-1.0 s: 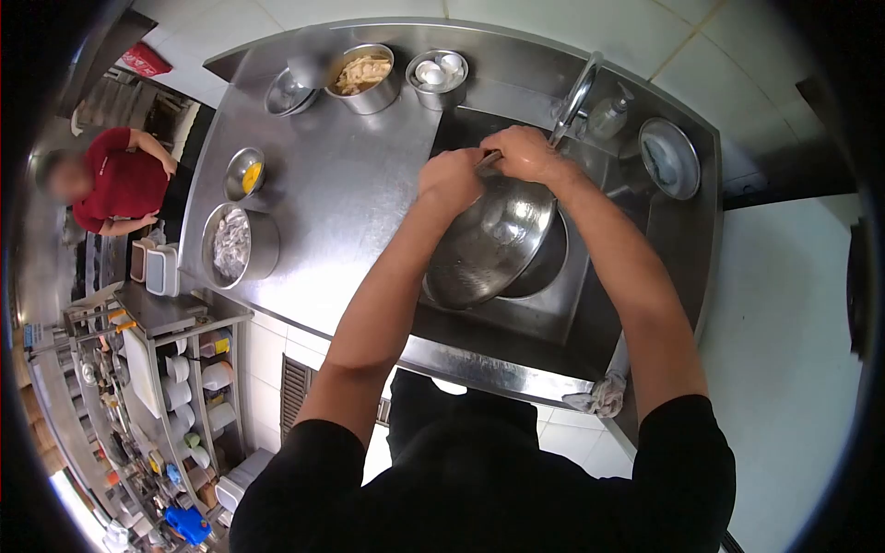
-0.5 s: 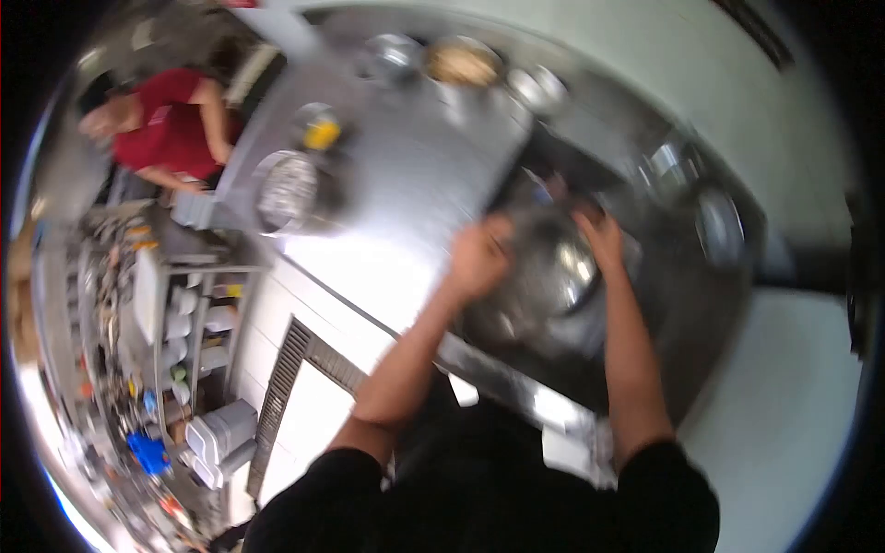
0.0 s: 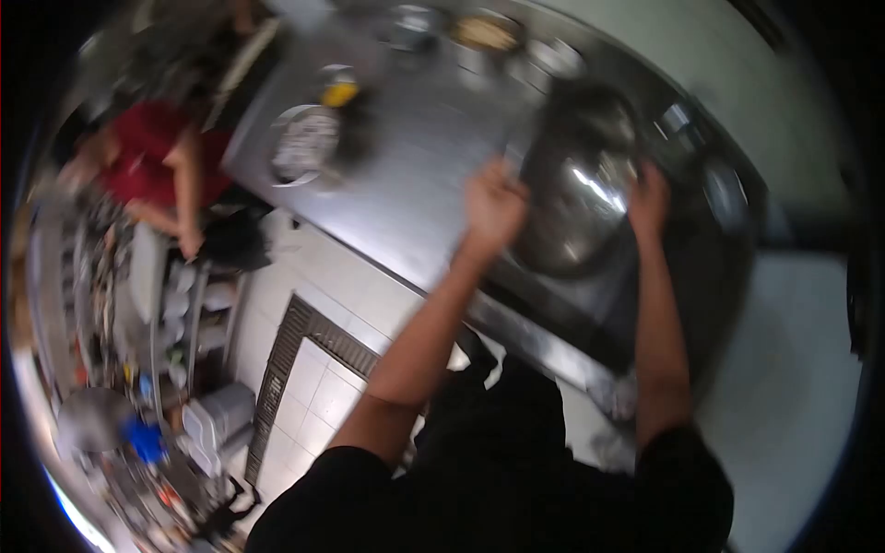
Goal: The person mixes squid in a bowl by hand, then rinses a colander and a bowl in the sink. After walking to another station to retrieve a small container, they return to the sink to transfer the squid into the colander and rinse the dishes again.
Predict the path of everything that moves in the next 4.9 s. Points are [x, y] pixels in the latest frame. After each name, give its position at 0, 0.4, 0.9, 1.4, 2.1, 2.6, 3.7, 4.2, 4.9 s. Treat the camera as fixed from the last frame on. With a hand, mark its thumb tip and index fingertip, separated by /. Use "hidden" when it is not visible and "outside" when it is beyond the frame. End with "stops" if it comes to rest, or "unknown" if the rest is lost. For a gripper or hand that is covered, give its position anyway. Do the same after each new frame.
large steel colander: [578, 182] [579, 181] [597, 178] [619, 177] [576, 189] [606, 233] [610, 216] [564, 183] [506, 148]
steel mixing bowl: [606, 263] [606, 263] [606, 263] [606, 263] [606, 263] [606, 263] [606, 263] [606, 263] [575, 227]
left hand: [514, 185]/[512, 187] [529, 192]/[518, 200] [556, 202]/[544, 211] [552, 193]/[549, 197] [517, 237]/[513, 223] [587, 178]/[586, 164] [598, 179]/[600, 155] [491, 212]/[487, 206] [428, 209]/[413, 195]
right hand: [630, 175]/[640, 164] [600, 157]/[588, 155] [577, 215]/[569, 220] [568, 127]/[552, 136] [648, 181]/[643, 174] [621, 165]/[616, 157] [632, 163]/[620, 145] [631, 227]/[630, 221] [609, 243]/[610, 234]

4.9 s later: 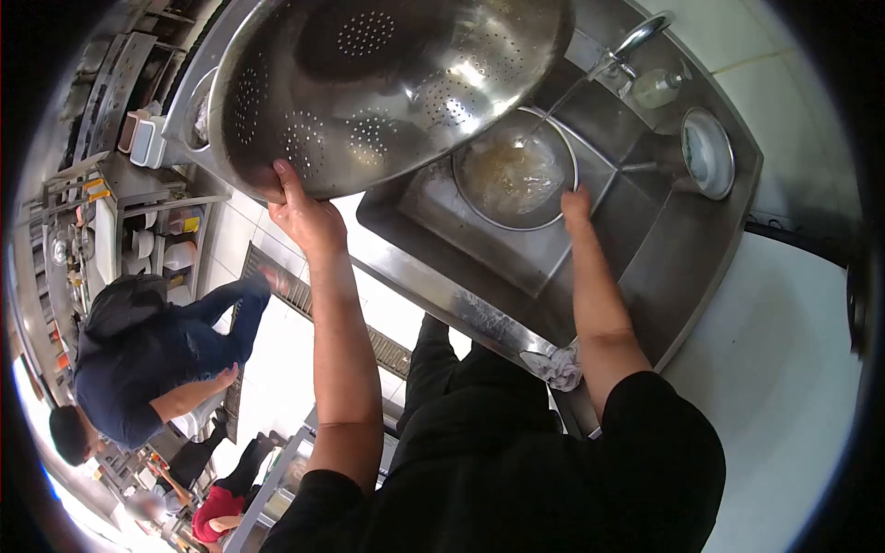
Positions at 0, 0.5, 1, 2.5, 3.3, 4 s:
large steel colander: [384, 76] [320, 91] [286, 112] [310, 199] [319, 191] [360, 216]
steel mixing bowl: [514, 169] [515, 116] [560, 150] [579, 192] [326, 190] [362, 214]
left hand: [278, 162]/[279, 147] [257, 183]/[256, 171] [231, 212]/[234, 198] [275, 279]/[283, 267] [291, 274]/[309, 270] [333, 303]/[342, 303]
right hand: [564, 189]/[567, 179] [569, 109]/[551, 81] [611, 178]/[615, 177] [658, 259]/[668, 241] [507, 139]/[513, 143] [592, 129]/[575, 127]

